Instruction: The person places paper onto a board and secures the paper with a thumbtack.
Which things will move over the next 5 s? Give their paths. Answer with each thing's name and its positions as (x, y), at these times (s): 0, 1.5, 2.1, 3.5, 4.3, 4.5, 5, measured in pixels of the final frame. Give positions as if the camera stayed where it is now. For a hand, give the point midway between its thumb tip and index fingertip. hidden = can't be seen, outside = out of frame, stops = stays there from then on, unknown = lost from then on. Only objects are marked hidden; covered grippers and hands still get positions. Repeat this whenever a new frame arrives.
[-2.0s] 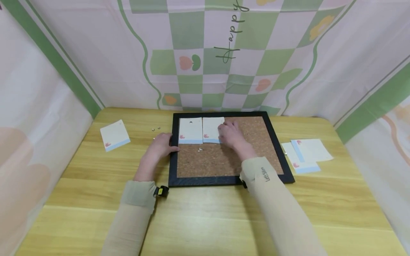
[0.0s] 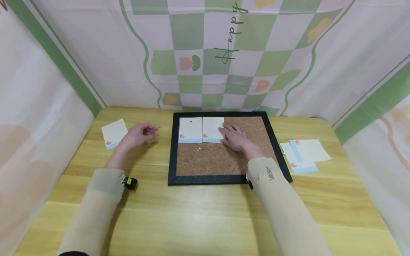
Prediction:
small metal thumbtack: hidden (155, 140) (160, 139) (176, 133) (197, 127) (204, 124) (211, 120)
left hand: (165, 133) (164, 141) (169, 141) (185, 133) (206, 128) (212, 125) (220, 120)

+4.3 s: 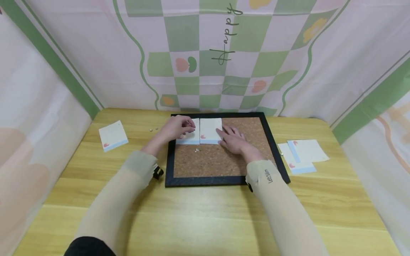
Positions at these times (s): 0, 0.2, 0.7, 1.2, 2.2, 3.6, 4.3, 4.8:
small metal thumbtack: (194, 129) (201, 126) (208, 121) stops
left hand: (203, 129) (209, 126) (217, 121) stops

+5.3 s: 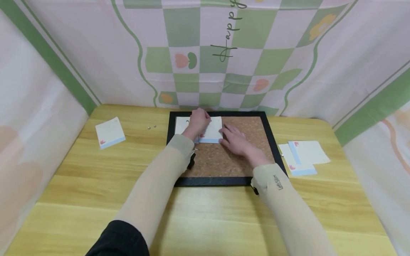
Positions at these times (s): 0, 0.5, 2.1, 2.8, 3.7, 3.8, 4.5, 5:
white note paper with blue strip: (309, 153) (309, 153) (308, 153) (308, 153) (315, 143) (312, 142) (294, 137) (271, 131)
left hand: (218, 120) (214, 124) (182, 135) stops
right hand: (228, 135) (238, 138) (313, 141) (331, 161) (334, 147) unknown

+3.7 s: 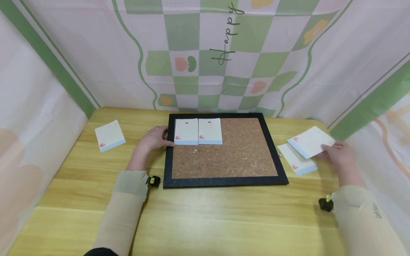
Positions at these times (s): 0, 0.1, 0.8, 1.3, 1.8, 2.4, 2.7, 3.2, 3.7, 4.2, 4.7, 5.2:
white note paper with blue strip: (311, 142) (308, 142) (291, 137) (268, 132) (250, 132) (239, 131) (235, 131) stops

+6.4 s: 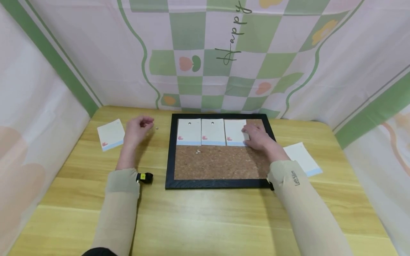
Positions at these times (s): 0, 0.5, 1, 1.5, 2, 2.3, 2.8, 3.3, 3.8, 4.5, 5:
small metal thumbtack: hidden (152, 130) (153, 130) (153, 131) (153, 130) (157, 129) (161, 130) (164, 130) (166, 129) (184, 130) (199, 129)
left hand: (161, 122) (161, 128) (161, 130) (161, 131) (162, 129) (164, 128) (170, 132) (171, 130) (175, 129) (192, 130) (207, 130)

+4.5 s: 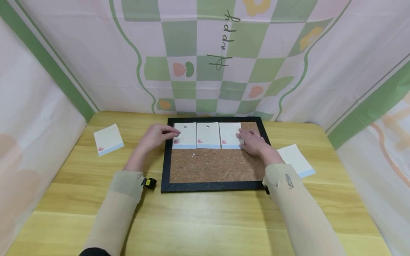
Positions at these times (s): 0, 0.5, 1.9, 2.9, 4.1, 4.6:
small metal thumbtack: (179, 134) (194, 132) (231, 126) stops
left hand: (187, 134) (202, 133) (239, 126) stops

